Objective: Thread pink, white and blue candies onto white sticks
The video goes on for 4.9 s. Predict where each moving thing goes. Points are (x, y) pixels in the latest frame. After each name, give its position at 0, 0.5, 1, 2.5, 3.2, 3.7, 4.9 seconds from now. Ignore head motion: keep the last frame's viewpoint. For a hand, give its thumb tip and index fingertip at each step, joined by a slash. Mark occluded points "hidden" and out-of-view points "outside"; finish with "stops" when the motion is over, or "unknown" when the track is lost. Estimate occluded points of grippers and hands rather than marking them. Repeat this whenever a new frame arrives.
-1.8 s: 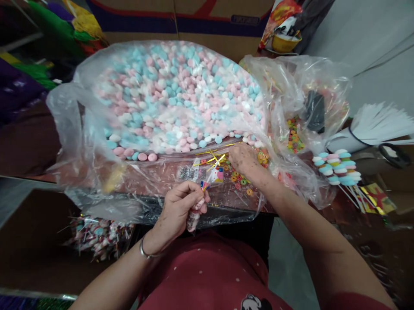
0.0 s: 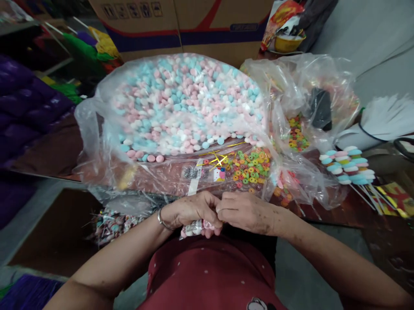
wrapped candy skewer: (202, 227) (212, 223) (222, 177) hidden hidden hidden hidden
clear printed candy wrapper: (202, 174) (202, 174) (202, 174) (202, 174) (202, 174) (207, 174) (236, 198)
left hand: (221, 229)/(222, 227) (218, 214)/(222, 216) (223, 190)/(227, 191) (118, 194)/(108, 190) (209, 177)/(203, 175) (204, 171)/(203, 178) (229, 202)/(223, 206)
right hand: (220, 219)/(225, 226) (222, 209)/(220, 210) (229, 178)/(226, 183) (209, 206)/(209, 213) (212, 214)/(210, 221) (224, 192)/(221, 197) (233, 193)/(243, 208)

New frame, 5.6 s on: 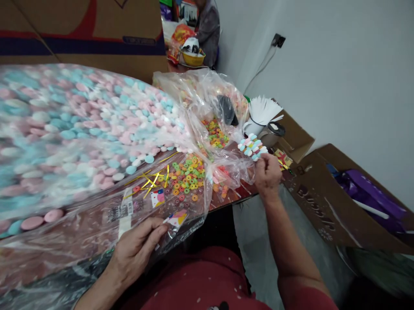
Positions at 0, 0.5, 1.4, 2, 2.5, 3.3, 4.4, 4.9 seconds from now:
clear printed candy wrapper: (167, 226) (137, 226) (99, 235) (109, 237) (112, 238) (106, 243) (111, 245) (128, 272)
pink, white and blue candy skewer: hidden (263, 147) (179, 197) (180, 201) (175, 209) (171, 213) (162, 214) (173, 233)
left hand: (166, 228)/(166, 235) (153, 222)/(157, 225) (140, 220)/(144, 233) (142, 222)/(144, 236) (143, 223)/(143, 239) (146, 226)/(143, 238) (149, 237)/(151, 237) (178, 249)/(177, 238)
right hand: (262, 161)/(258, 158) (272, 159)/(268, 162) (210, 189)/(200, 193) (208, 189)/(202, 191) (205, 195)/(198, 198) (196, 197)/(195, 199) (190, 199)/(188, 202) (194, 208)/(195, 214)

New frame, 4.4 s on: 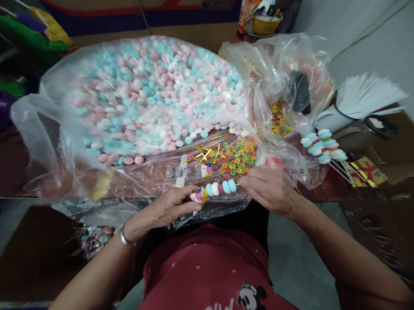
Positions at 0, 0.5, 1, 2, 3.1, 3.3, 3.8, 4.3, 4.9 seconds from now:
clear printed candy wrapper: (192, 201) (200, 229) (205, 233) (210, 227) (202, 228) (207, 229) (210, 229) (214, 225) (211, 223)
pink, white and blue candy skewer: (214, 189) (220, 209) (222, 218) (216, 221) (213, 220) (214, 223) (216, 222) stops
left hand: (201, 205)/(200, 204) (225, 225)/(222, 215) (227, 237)/(224, 214) (224, 234)/(220, 219) (215, 249)/(211, 231) (224, 243)/(213, 231) (223, 247)/(216, 230) (229, 235)/(218, 220) (225, 235)/(220, 212)
right hand: (245, 185)/(240, 187) (246, 195)/(243, 200) (244, 199)/(247, 207) (233, 209)/(237, 216) (234, 203)/(237, 208) (227, 210)/(232, 216) (229, 207)/(236, 212) (224, 211)/(230, 216) (221, 212)/(228, 215)

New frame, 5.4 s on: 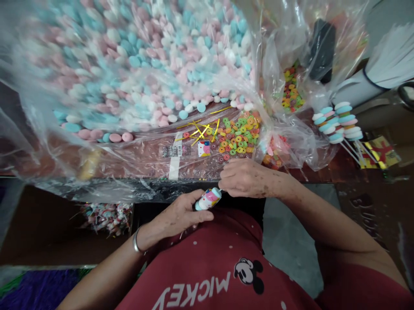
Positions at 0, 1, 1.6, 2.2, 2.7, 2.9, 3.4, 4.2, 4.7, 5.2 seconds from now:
clear printed candy wrapper: (203, 203) (205, 194) (200, 201) (194, 213) (184, 211) (183, 210) (197, 193) (165, 184) (174, 188) (189, 192)
pink, white and blue candy skewer: (206, 201) (205, 193) (200, 201) (194, 213) (184, 211) (183, 210) (197, 193) (165, 184) (174, 188) (189, 192)
gold twist tie: hidden hidden hidden hidden hidden hidden hidden (200, 128) (213, 127) (196, 159)
left hand: (214, 215)/(207, 209) (217, 199)/(211, 197) (208, 175)/(204, 189) (208, 192)/(209, 192) (207, 193)/(204, 202) (208, 186)/(201, 200) (208, 195)/(206, 200) (171, 163)/(168, 168) (181, 166)/(177, 169) (195, 167)/(191, 165)
right hand: (222, 187)/(228, 191) (213, 178)/(210, 173) (202, 186)/(209, 175) (208, 195)/(199, 184) (207, 181)/(203, 188) (217, 183)/(207, 174) (207, 191)/(216, 197) (204, 136)/(203, 140) (217, 135)/(213, 142) (201, 163)/(202, 174)

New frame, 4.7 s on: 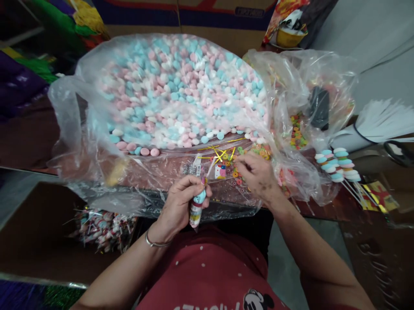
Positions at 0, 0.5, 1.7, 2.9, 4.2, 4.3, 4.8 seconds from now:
clear printed candy wrapper: (197, 206) (207, 212) (205, 243) (231, 176) hidden hidden hidden
pink, white and blue candy skewer: (197, 206) (207, 212) (205, 243) (231, 175) hidden hidden hidden
gold twist tie: (233, 156) (216, 181) (233, 239) (237, 164) hidden hidden hidden
clear printed candy wrapper: (206, 171) (206, 171) (206, 171) (206, 171) (206, 171) (202, 167) (227, 180)
left hand: (206, 186)/(201, 189) (216, 189)/(211, 187) (228, 252)/(230, 251) (231, 190)/(227, 192) (77, 203)/(57, 199) (126, 185)/(125, 178) (223, 183)/(221, 187)
right hand: (236, 163)/(231, 168) (220, 185)/(219, 196) (228, 235)/(229, 236) (245, 164)/(238, 173) (217, 171)/(216, 165) (217, 170)/(218, 170) (230, 180)/(228, 167)

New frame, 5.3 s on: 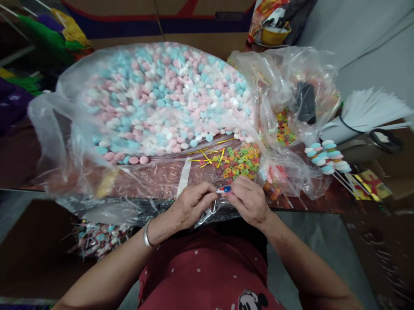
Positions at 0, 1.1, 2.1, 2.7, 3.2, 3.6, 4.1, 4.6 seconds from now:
clear printed candy wrapper: (216, 195) (219, 205) (206, 201) (202, 204) (200, 206) (201, 209) (203, 214) (207, 233)
pink, white and blue candy skewer: hidden (332, 165) (245, 187) (246, 192) (242, 196) (236, 196) (229, 198) (226, 213)
left hand: (216, 194)/(215, 200) (219, 205)/(218, 213) (207, 200)/(206, 209) (208, 198)/(203, 210) (208, 201)/(202, 210) (211, 204)/(204, 212) (214, 215)/(214, 213) (228, 231)/(221, 224)
right hand: (225, 192)/(233, 204) (346, 178)/(340, 181) (278, 190)/(267, 182) (279, 194)/(268, 187) (277, 190)/(265, 186) (266, 189)/(255, 187) (256, 191)/(249, 189) (244, 197)/(244, 201)

